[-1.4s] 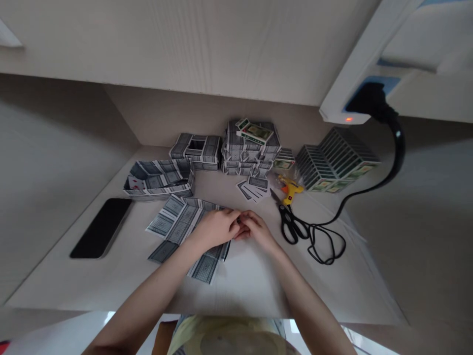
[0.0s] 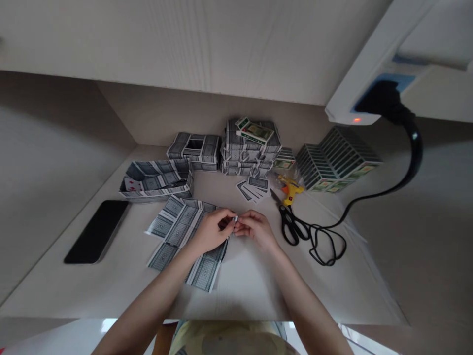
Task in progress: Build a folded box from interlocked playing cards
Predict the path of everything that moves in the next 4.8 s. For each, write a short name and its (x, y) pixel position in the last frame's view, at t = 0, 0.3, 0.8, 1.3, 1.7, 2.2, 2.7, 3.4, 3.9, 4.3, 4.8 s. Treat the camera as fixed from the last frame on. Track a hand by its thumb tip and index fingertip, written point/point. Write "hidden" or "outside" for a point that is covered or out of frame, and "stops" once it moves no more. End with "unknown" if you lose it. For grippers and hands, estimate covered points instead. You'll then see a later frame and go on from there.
interlocked playing-card sheet (unfinished box): (191, 240) (190, 240) (190, 240) (189, 240) (193, 240) (197, 243) (201, 257) (217, 268) (224, 265) (227, 262) (226, 247)
left hand: (234, 223)/(238, 220) (235, 221)/(237, 218) (233, 221)/(234, 224) (235, 226)/(235, 231) (237, 238)/(240, 234) (233, 254)/(237, 240) (239, 269)/(242, 240) (225, 221)/(224, 226) (227, 222)/(232, 218) (222, 214)/(236, 208) (210, 207)/(218, 200)
right hand: (239, 219)/(241, 220) (240, 220)/(239, 219) (240, 222)/(235, 219) (240, 228)/(236, 221) (248, 218)/(244, 215) (245, 222)/(238, 227) (235, 238)/(235, 213) (243, 225)/(237, 219) (240, 218)/(234, 216) (258, 192)/(256, 192) (257, 194)/(253, 190)

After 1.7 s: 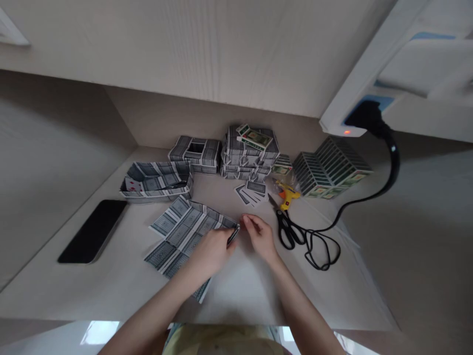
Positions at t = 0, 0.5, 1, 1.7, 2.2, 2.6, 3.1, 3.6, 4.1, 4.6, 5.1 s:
interlocked playing-card sheet (unfinished box): (191, 242) (195, 245) (198, 259) (213, 271) (221, 268) (223, 265) (223, 250) stops
red-suit playing card with gray back: (256, 186) (256, 186) (256, 186) (256, 186) (256, 186) (256, 186) (254, 189) (254, 191) (259, 191) (251, 213) (253, 214)
left hand: (234, 241)/(237, 237) (230, 256)/(234, 243) (236, 271)/(240, 243) (223, 224)/(221, 229) (224, 224)/(230, 221) (220, 217)/(234, 211) (208, 210)/(216, 203) (209, 209)/(214, 204) (207, 210)/(214, 205) (206, 210)/(213, 206) (205, 210)/(211, 208)
right hand: (246, 221)/(241, 218) (243, 225)/(235, 230) (233, 240)/(233, 216) (240, 228)/(234, 223) (238, 221)/(231, 219) (255, 196)/(254, 196) (254, 198)/(251, 194) (255, 200)/(253, 195) (262, 192)/(258, 189) (250, 217)/(248, 213) (254, 218)/(253, 220)

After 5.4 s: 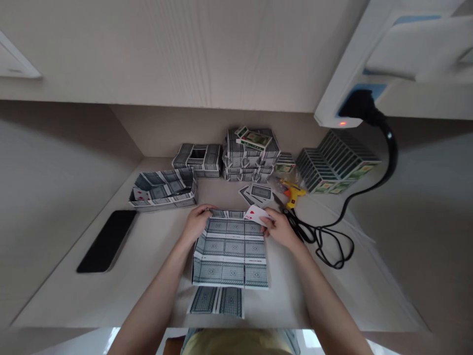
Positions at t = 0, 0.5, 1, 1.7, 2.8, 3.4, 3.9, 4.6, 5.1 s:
interlocked playing-card sheet (unfinished box): (231, 253) (231, 253) (231, 258) (233, 261) (236, 266) (238, 267) (237, 268) (238, 271) (238, 272)
red-suit playing card with gray back: (257, 215) (255, 217) (252, 221) (244, 218) (244, 220) (241, 222) (240, 223) (239, 222) (234, 223)
left hand: (211, 213)/(217, 211) (212, 214)/(217, 211) (218, 215)/(222, 211) (223, 224)/(226, 219) (230, 221)/(230, 225) (231, 221)/(231, 225) (232, 223)/(231, 225) (231, 223)/(232, 228) (234, 226)/(232, 225)
right hand: (261, 219)/(261, 222) (262, 222)/(257, 223) (261, 226)/(252, 227) (249, 218)/(245, 218) (249, 220)/(249, 224) (242, 230)/(241, 228) (253, 223)/(246, 230) (245, 222)/(240, 222) (241, 221)/(243, 226)

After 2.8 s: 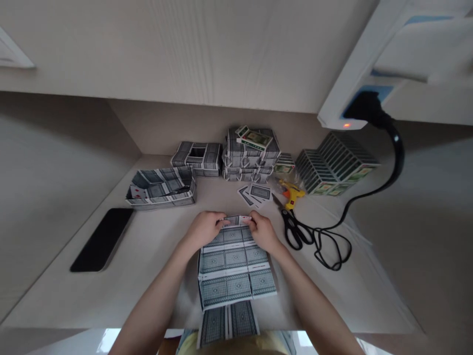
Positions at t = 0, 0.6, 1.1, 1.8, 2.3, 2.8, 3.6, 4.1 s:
left hand: (229, 221)/(229, 225) (230, 221)/(229, 225) (230, 223)/(230, 226) (229, 223)/(231, 228) (233, 227)/(231, 225) (235, 222)/(231, 229) (217, 227)/(225, 220) unknown
right hand: (248, 220)/(248, 224) (241, 230)/(239, 228) (252, 224)/(245, 230) (244, 223)/(239, 222) (240, 221)/(242, 226) (237, 227)/(240, 227) (237, 225)/(237, 205) (235, 225)/(236, 202)

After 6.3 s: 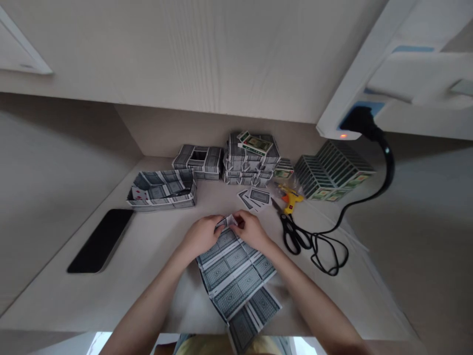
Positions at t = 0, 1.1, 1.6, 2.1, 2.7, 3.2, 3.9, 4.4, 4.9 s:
interlocked playing-card sheet (unfinished box): (234, 273) (234, 272) (236, 273) (237, 274) (241, 274) (228, 255) (223, 241) stops
red-suit playing card with gray back: (231, 221) (233, 221) (236, 223) (237, 223) (240, 223) (232, 213) (239, 211) (242, 210) (243, 211)
left hand: (223, 227)/(226, 224) (229, 223)/(227, 223) (232, 225)/(229, 228) (235, 227)/(234, 227) (236, 229)/(237, 227) (219, 217)/(224, 204) (232, 267)/(230, 221) (232, 269)/(232, 222) unknown
right hand: (231, 228)/(229, 217) (244, 225)/(244, 228) (242, 223)/(244, 229) (244, 222)/(246, 228) (246, 221)/(248, 226) (244, 227)/(243, 231) (242, 219)/(242, 223) (247, 219)/(245, 224) (250, 218)/(247, 226)

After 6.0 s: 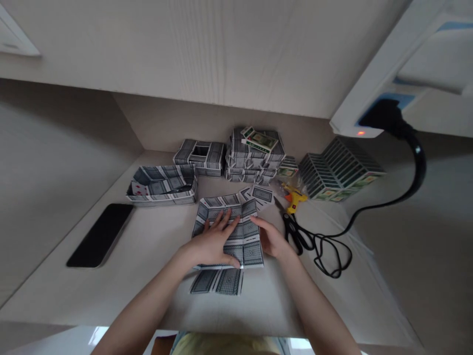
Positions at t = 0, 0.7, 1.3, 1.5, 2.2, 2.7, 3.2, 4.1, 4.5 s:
interlocked playing-card sheet (unfinished box): (228, 240) (226, 240) (226, 241) (225, 240) (225, 232) (232, 238) (232, 242) (252, 234) (257, 233)
left hand: (237, 270)/(239, 218) (233, 267)/(235, 221) (232, 265)/(234, 220) (236, 260)/(234, 218) (221, 230)/(232, 217) (220, 226)/(231, 214) (219, 220)/(228, 210) (241, 221)/(252, 192) (238, 213)/(260, 194)
right hand: (250, 219)/(241, 219) (253, 222)/(249, 224) (249, 222)/(244, 223) (251, 219)/(244, 219) (245, 230)/(261, 200) (259, 216)/(260, 200) (238, 228)/(234, 210) (256, 225)/(257, 199) (257, 216)/(264, 192)

